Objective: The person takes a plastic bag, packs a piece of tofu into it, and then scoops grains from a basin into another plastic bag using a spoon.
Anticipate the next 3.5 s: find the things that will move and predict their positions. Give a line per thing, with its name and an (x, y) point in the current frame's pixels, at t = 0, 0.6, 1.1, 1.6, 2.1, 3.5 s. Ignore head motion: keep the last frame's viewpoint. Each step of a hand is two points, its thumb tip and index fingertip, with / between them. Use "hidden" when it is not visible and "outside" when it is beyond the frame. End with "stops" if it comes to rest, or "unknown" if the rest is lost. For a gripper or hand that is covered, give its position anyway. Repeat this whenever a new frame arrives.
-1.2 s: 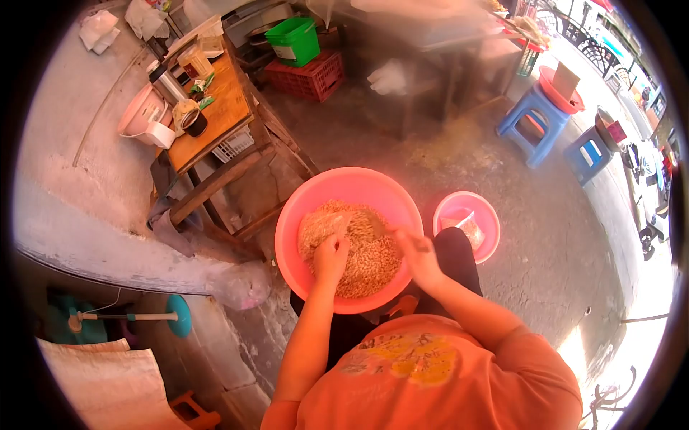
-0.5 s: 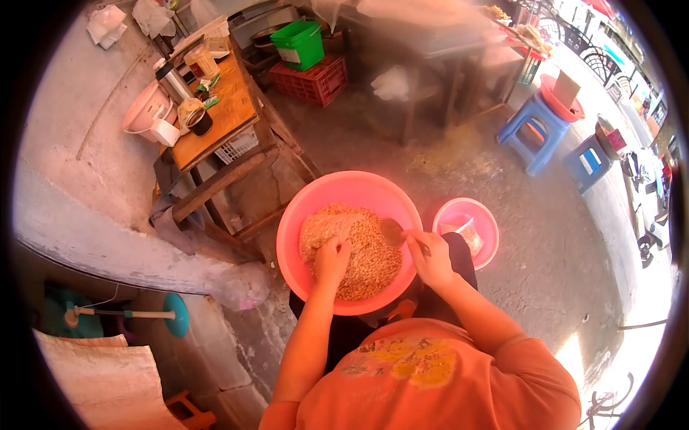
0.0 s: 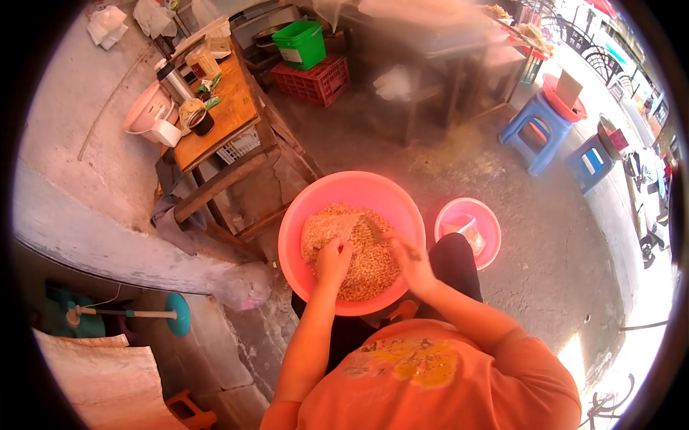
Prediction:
metal spoon: (379, 232) (376, 236) (408, 240) (388, 234) (409, 238) (414, 232)
left hand: (349, 243)/(345, 249) (348, 243)/(345, 251) (339, 240)/(340, 246) (350, 245)/(344, 251) (350, 243)/(345, 249) (265, 189)/(241, 178)
right hand: (392, 244)/(386, 239) (389, 249)/(385, 241) (420, 236)/(410, 236) (401, 242)/(398, 235) (425, 232)/(413, 234) (437, 233)/(426, 233)

